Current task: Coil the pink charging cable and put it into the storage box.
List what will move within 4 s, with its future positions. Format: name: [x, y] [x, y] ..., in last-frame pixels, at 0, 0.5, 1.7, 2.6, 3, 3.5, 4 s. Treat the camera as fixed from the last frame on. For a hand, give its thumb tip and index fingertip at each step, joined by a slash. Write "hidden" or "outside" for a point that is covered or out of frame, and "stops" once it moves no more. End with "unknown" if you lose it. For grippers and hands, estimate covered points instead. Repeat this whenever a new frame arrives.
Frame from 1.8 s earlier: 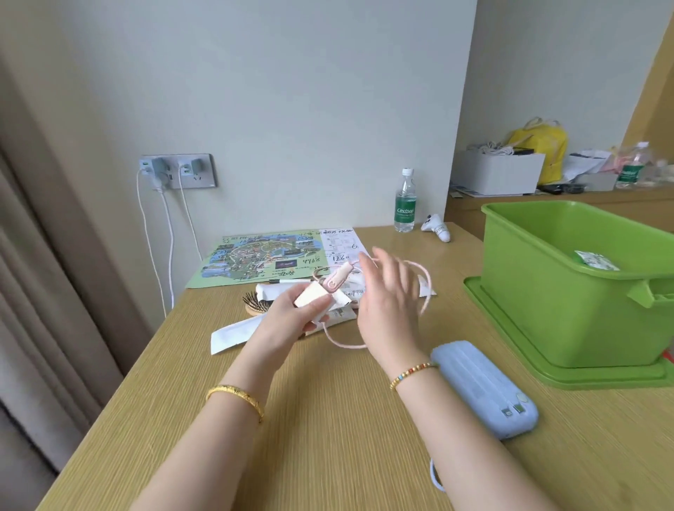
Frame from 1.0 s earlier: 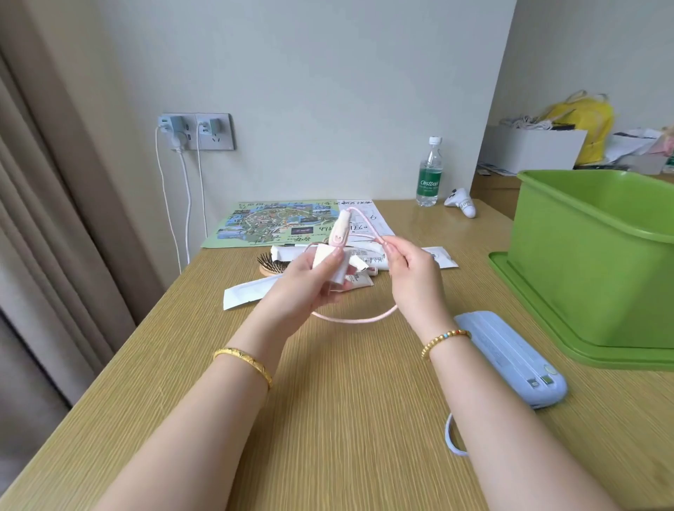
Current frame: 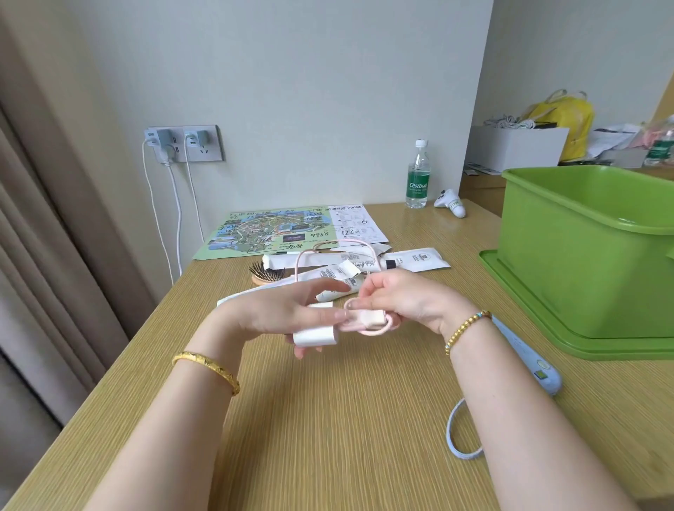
pink charging cable with white plug: [339, 325] [332, 275] [328, 267] [308, 261] [352, 325] [331, 271] [314, 258]
left hand: [352, 313]/[355, 290] [314, 266]/[336, 257] [331, 278]/[319, 256] [304, 234]/[320, 248] [360, 317]/[349, 307] [326, 257]/[341, 259] [309, 237]/[322, 246]
right hand: [350, 306]/[361, 303] [346, 271]/[328, 263] [350, 266]/[332, 261] [340, 270]/[352, 299] [345, 280]/[359, 293] [347, 267]/[329, 259] [341, 270]/[335, 278]

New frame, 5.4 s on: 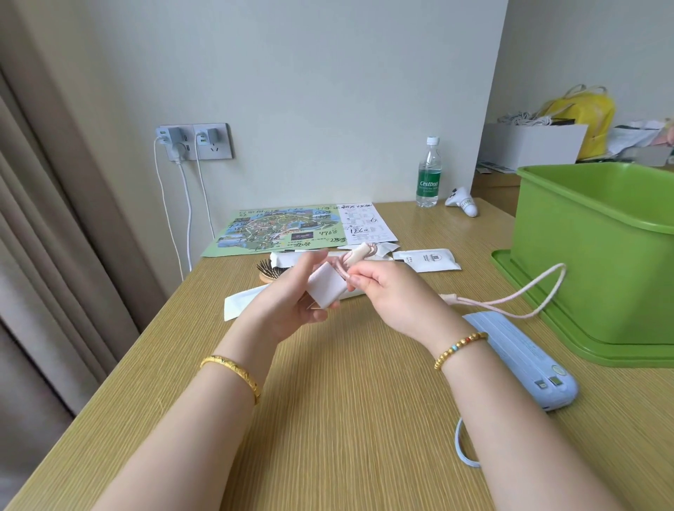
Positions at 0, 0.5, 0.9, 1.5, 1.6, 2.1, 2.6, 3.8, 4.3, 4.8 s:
pink charging cable with white plug: [334, 275] [325, 267] [354, 320] [332, 268] [332, 266] [301, 249] [341, 312] [287, 243] [285, 252] [308, 249]
left hand: [334, 253]/[353, 267] [330, 243]/[334, 260] [359, 316]/[352, 318] [342, 274]/[325, 264] [335, 264]/[333, 262] [295, 235]/[306, 245] [346, 288]/[351, 313] [283, 222]/[295, 239] [290, 228]/[293, 256] [309, 233]/[320, 244]
right hand: [348, 275]/[349, 293] [354, 280]/[343, 295] [352, 294]/[373, 302] [350, 263]/[331, 256] [353, 260]/[330, 249] [352, 272]/[346, 280] [371, 270]/[362, 281] [364, 276]/[376, 295] [369, 256]/[363, 274] [345, 278]/[343, 265]

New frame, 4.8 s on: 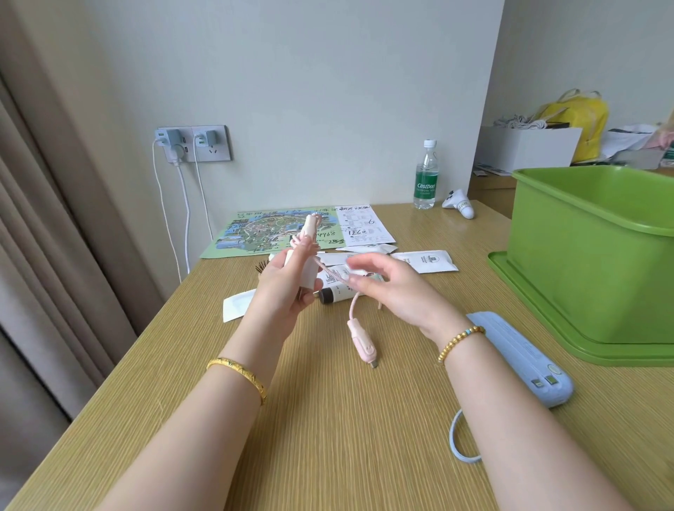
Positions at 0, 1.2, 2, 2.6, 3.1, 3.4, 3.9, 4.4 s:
pink charging cable with white plug: [307, 250] [321, 269] [296, 233] [327, 242] [333, 246] [357, 291] [322, 253] [321, 262]
left hand: [308, 234]/[319, 245] [328, 270]/[308, 285] [282, 222]/[300, 229] [340, 248]/[336, 244] [347, 250]/[346, 250] [368, 308]/[364, 304] [325, 241]/[328, 263] [327, 245]/[326, 265]
right hand: [344, 279]/[342, 266] [395, 256]/[380, 227] [392, 283]/[382, 271] [423, 249]/[419, 236] [358, 266]/[353, 285] [375, 267]/[372, 272] [361, 258]/[343, 268] [346, 285]/[347, 299]

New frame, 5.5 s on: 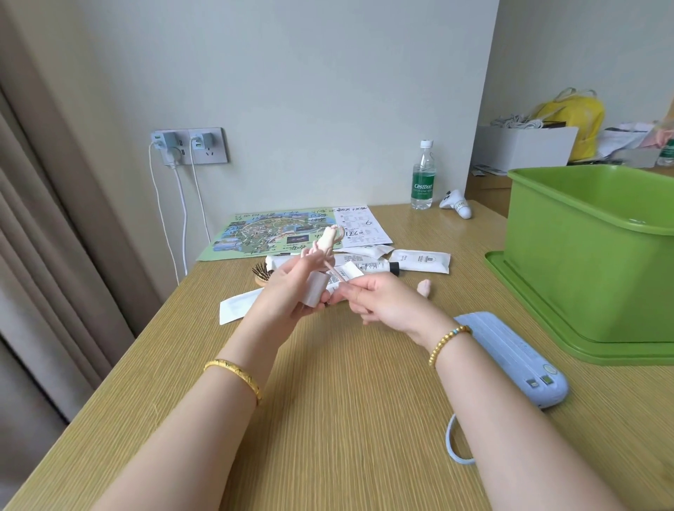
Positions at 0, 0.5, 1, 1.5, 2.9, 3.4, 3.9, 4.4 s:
pink charging cable with white plug: [320, 263] [344, 324] [334, 277] [306, 261] [324, 269] [344, 267] stops
left hand: [323, 251]/[336, 262] [357, 331]/[357, 334] [326, 248]/[344, 268] [299, 236]/[312, 251] [319, 251]/[330, 247] [339, 252]/[351, 245] [349, 252]/[343, 256] [340, 254]/[339, 255]
right hand: [337, 283]/[327, 302] [349, 291]/[362, 299] [348, 266]/[331, 254] [336, 268]/[343, 282] [354, 269]/[343, 261] [364, 258]/[365, 276] [368, 273]/[348, 271] [374, 249]/[363, 256]

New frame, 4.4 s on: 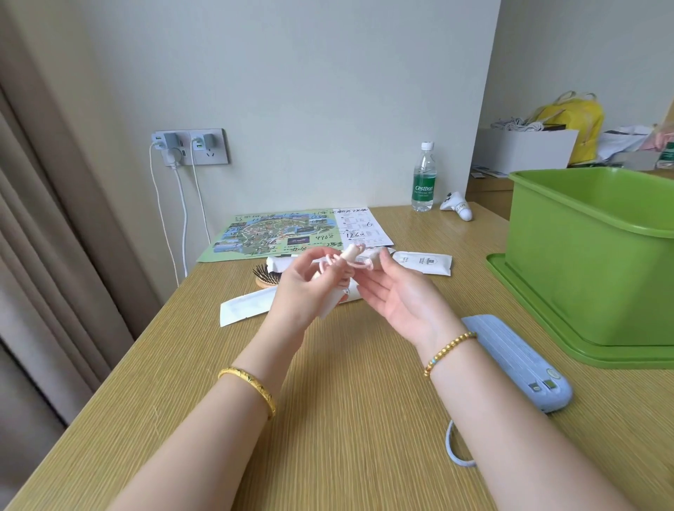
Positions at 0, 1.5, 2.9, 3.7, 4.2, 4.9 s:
pink charging cable with white plug: [341, 270] [352, 284] [354, 283] [340, 306] [322, 280] [426, 189]
left hand: [343, 256]/[341, 256] [349, 262]/[361, 251] [348, 262]/[359, 246] [356, 277]/[362, 277] [303, 249]/[314, 250] [411, 231]/[412, 210]
right hand: [376, 251]/[365, 258] [357, 251]/[336, 266] [369, 257]/[359, 263] [360, 273]/[363, 269] [316, 311]/[315, 308] [429, 211]/[439, 204]

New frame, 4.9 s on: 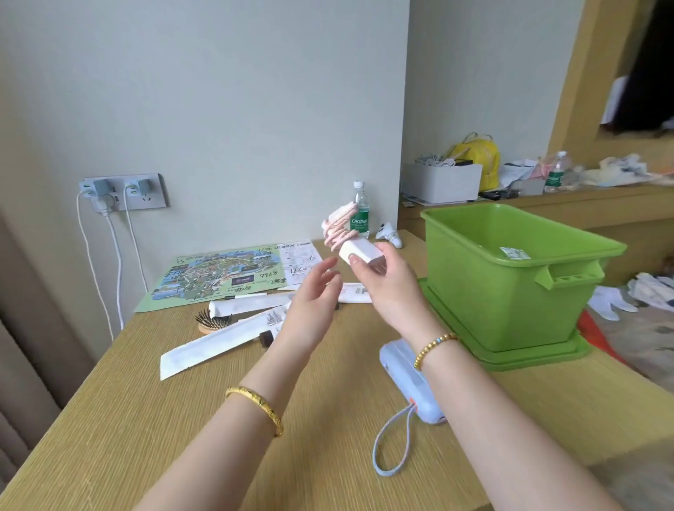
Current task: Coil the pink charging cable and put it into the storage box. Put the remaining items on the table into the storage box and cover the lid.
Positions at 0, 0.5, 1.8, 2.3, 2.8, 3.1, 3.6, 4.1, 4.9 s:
pink charging cable with white plug: [348, 236] [488, 240] hidden hidden hidden hidden hidden hidden hidden
long white toothbrush packet: [224, 339] [224, 339] [256, 333] [228, 266] [447, 224] [499, 222] [480, 234] stops
white tube with black cap: [271, 336] [271, 336] [286, 341] [313, 282] [504, 193] [557, 193] [513, 246] [520, 254] [520, 254]
white marker pen: hidden hidden [282, 320] [282, 320] [282, 320] [282, 320] [282, 320] [282, 320] [272, 330]
left hand: [338, 273]/[339, 253] [433, 331]/[431, 314] [235, 342]/[244, 332] [220, 275]/[229, 288] [441, 212]/[448, 209] [502, 206]/[488, 208] [475, 220]/[479, 225] [297, 307]/[309, 291] [242, 336]/[229, 344]
right hand: [351, 255]/[360, 247] [488, 239]/[507, 250] [319, 341]/[307, 316] [324, 301]/[318, 300] [509, 195]/[500, 209] [566, 194]/[563, 211] [547, 228]/[542, 237] [348, 280]/[333, 268] [287, 337]/[300, 333]

